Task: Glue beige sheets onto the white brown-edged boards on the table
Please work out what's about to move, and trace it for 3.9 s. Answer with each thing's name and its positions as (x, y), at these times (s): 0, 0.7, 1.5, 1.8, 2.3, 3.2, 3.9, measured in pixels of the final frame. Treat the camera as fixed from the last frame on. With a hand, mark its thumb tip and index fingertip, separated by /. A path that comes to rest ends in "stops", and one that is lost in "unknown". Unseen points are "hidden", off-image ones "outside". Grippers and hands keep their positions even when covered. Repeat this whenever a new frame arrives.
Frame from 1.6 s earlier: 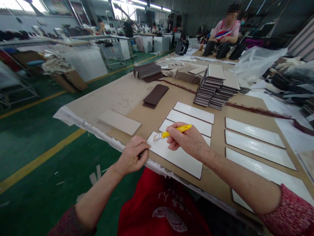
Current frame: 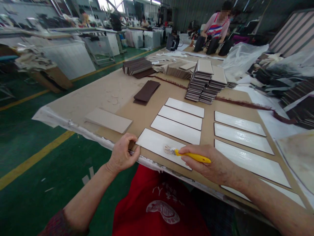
yellow-handled glue brush: (187, 155) (205, 164) (185, 148) (184, 151) (172, 142) (160, 125) (183, 135)
right hand: (185, 158)/(179, 157) (201, 167)/(192, 165) (181, 153)/(172, 149) (181, 156)/(174, 157) (167, 147)/(165, 150) (156, 124)/(156, 127) (179, 133)/(182, 137)

